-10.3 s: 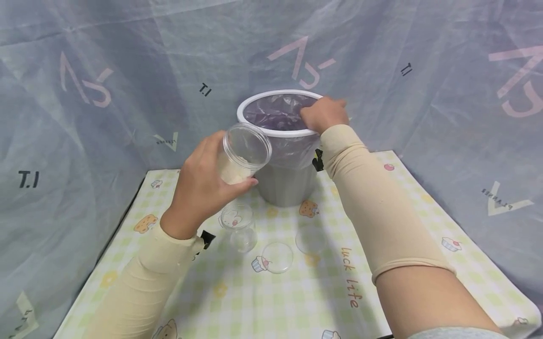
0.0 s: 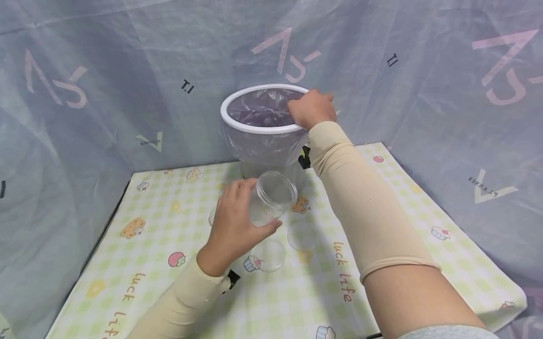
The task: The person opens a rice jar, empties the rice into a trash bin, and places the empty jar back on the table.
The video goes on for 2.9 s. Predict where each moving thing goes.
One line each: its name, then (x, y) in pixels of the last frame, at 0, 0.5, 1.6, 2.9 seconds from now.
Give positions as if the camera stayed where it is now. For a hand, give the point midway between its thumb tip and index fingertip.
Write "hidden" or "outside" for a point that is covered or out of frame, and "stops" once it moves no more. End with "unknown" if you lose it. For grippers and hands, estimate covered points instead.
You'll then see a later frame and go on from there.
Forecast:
clear plastic rice jar: (271, 200) (288, 219) (284, 222) (277, 218)
left hand: (270, 203) (287, 222) (286, 227) (277, 223)

